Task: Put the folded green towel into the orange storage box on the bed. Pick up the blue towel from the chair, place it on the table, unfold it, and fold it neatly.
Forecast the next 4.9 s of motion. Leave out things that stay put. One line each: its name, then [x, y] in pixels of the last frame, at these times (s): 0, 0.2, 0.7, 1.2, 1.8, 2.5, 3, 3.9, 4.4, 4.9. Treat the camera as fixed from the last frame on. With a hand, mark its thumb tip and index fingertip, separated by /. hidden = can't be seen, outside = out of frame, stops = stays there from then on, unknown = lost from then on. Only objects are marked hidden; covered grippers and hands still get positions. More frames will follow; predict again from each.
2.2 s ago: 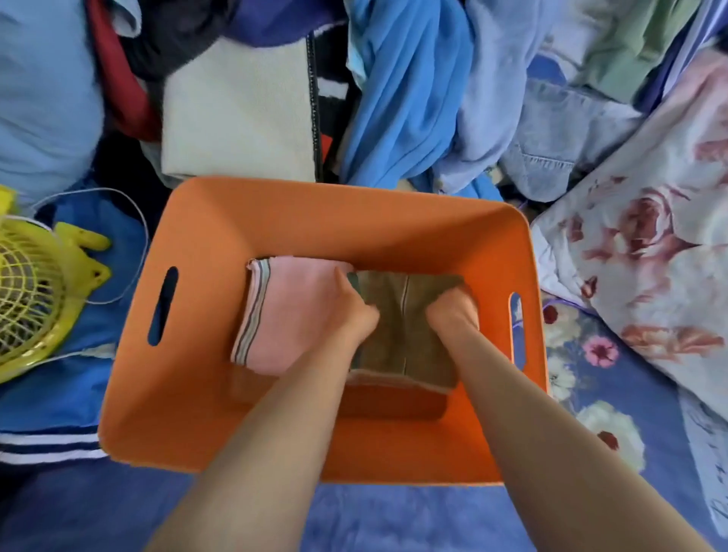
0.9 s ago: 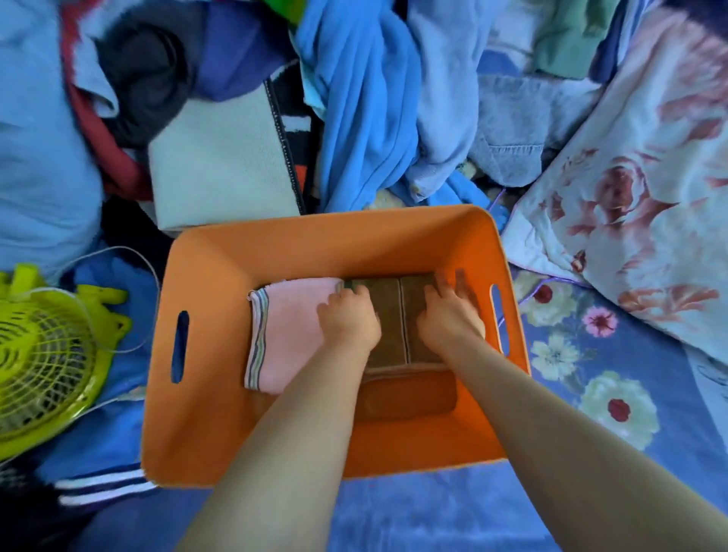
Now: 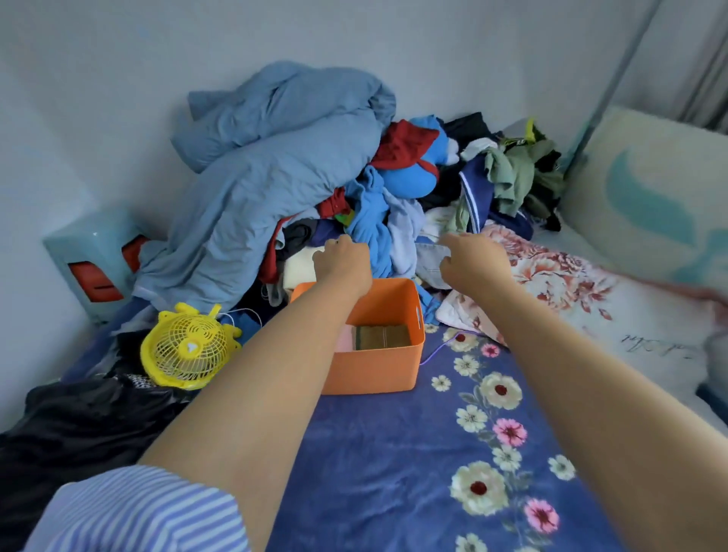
left hand: [360, 265]/[355, 250] [395, 303]/[394, 275] unknown
right hand: [451, 254]/[442, 239] [513, 289]/[501, 265] unknown

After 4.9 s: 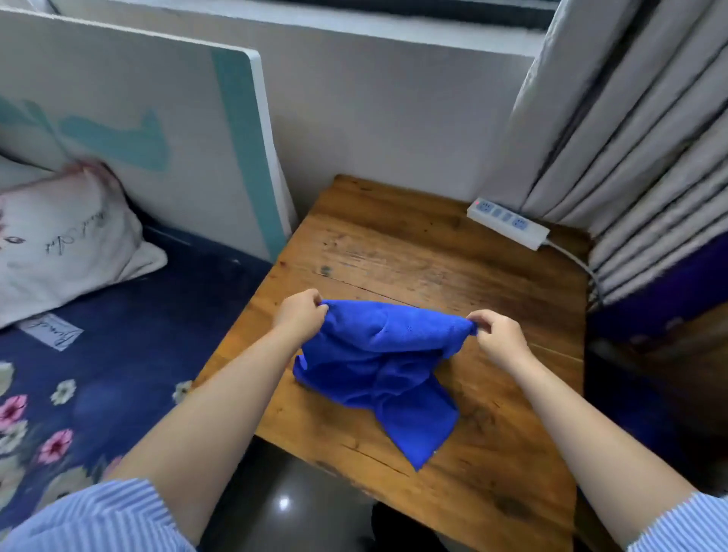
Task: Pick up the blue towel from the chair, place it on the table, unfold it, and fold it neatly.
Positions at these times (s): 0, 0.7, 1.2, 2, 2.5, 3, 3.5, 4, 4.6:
blue towel with white tag: [381, 359] [395, 377] [386, 357] [400, 145] [400, 306] [385, 372] [375, 389] [371, 399] [366, 379]
left hand: [321, 304]/[321, 308] [313, 362]/[314, 363] [283, 278]/[284, 281] outside [308, 283]/[307, 279] [257, 384]/[255, 390] [312, 303]/[316, 306] [332, 284]/[336, 285] [330, 235]/[330, 239]
right hand: [482, 331]/[467, 321] [447, 371]/[451, 372] [497, 333]/[497, 324] [535, 44]/[531, 20] [457, 355]/[456, 363] [437, 468]/[444, 472] [459, 337]/[456, 327] [465, 331]/[461, 326] [457, 283]/[447, 283]

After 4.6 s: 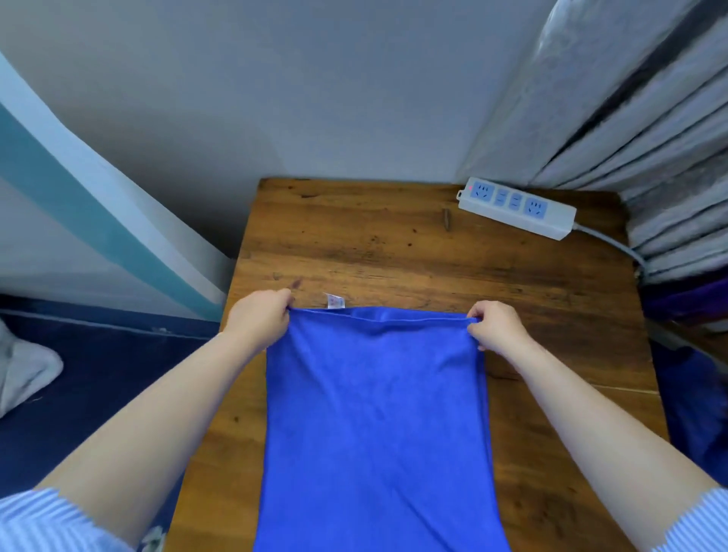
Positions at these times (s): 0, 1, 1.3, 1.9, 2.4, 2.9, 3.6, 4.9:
blue towel with white tag: [378, 432] [365, 433] [368, 457] [361, 448] [379, 342] [389, 410] [355, 311] [364, 436]
left hand: [282, 304]/[283, 307] [272, 319]/[253, 325] [241, 348]/[235, 343] [150, 322]/[125, 318] [52, 255]/outside [117, 343]/[106, 340] [18, 140]/[28, 152] [222, 541]/outside
right hand: [478, 326]/[464, 327] [460, 326]/[463, 331] [464, 334]/[475, 338] [624, 361]/[616, 372] outside outside/[709, 273] outside outside

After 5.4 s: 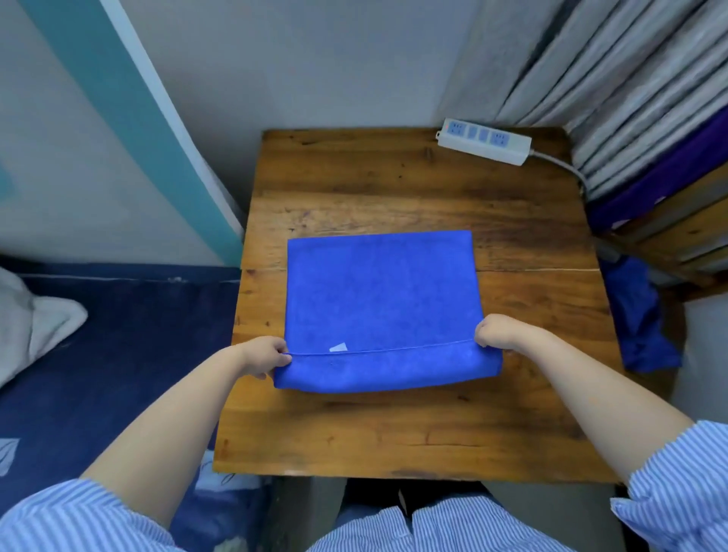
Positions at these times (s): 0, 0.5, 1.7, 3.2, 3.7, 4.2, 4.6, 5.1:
blue towel with white tag: [383, 310] [384, 284] [383, 276] [381, 275] [381, 275] [407, 290] [400, 299] [384, 288]
left hand: [290, 355]/[291, 363] [293, 254]/[291, 257] [293, 243]/[282, 250] [355, 308]/[335, 281] [365, 287]/[349, 263] [446, 245]/[479, 240] [448, 231]/[465, 230] [394, 229]/[390, 210]
right hand: [491, 339]/[487, 332] [470, 246]/[474, 245] [463, 236]/[481, 224] [409, 307]/[419, 279] [459, 300]/[473, 279] [461, 303]/[481, 295] [482, 283]/[487, 278] [447, 273]/[450, 267]

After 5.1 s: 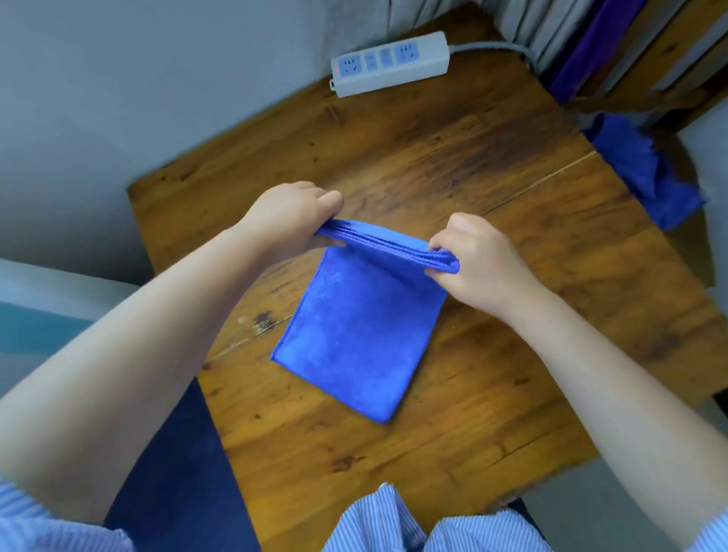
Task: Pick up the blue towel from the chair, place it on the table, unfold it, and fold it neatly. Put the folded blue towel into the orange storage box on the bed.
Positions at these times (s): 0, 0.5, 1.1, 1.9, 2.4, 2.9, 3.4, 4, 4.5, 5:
blue towel with white tag: [366, 313] [361, 333] [355, 340] [354, 340] [360, 333] [363, 347] outside hidden hidden hidden
left hand: [340, 236]/[322, 215] [276, 356]/[280, 363] [273, 394]/[276, 380] [331, 347]/[302, 325] [308, 352]/[278, 335] [300, 377]/[289, 387] outside unknown
right hand: [432, 260]/[432, 251] [409, 400]/[396, 392] [412, 396]/[395, 383] [403, 298]/[370, 272] [330, 276]/[322, 246] [327, 307]/[309, 279] outside unknown

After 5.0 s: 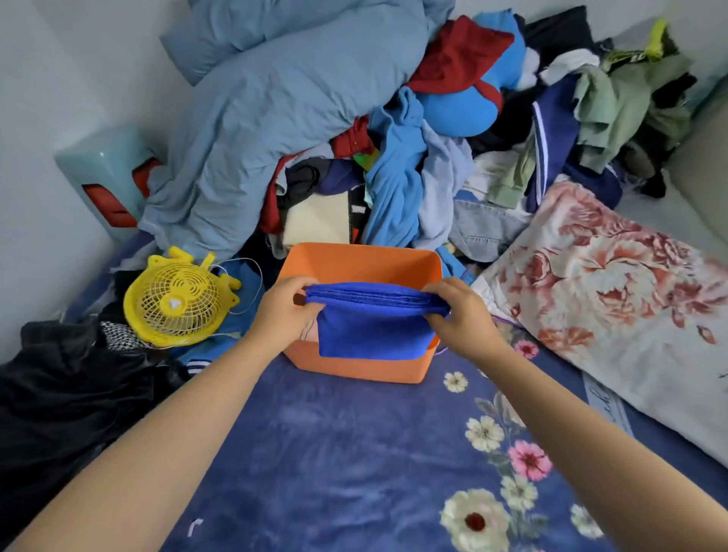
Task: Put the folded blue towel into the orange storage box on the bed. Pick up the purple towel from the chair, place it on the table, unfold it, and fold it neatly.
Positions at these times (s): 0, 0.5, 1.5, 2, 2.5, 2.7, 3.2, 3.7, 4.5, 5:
blue towel with white tag: [375, 320] [368, 294] [387, 317] [390, 321] [390, 321] [390, 321] [390, 321] hidden hidden hidden
left hand: [316, 304]/[320, 288] [340, 269]/[340, 272] [383, 315]/[379, 309] [385, 319]/[380, 302] [365, 299]/[369, 292] [363, 271]/[367, 268] [330, 238]/[337, 220] outside/[520, 507] unknown
right hand: [434, 313]/[420, 291] [401, 272]/[405, 267] [399, 315]/[407, 300] [400, 317]/[406, 303] [397, 299]/[398, 287] [396, 264]/[395, 256] [417, 227]/[411, 211] unknown

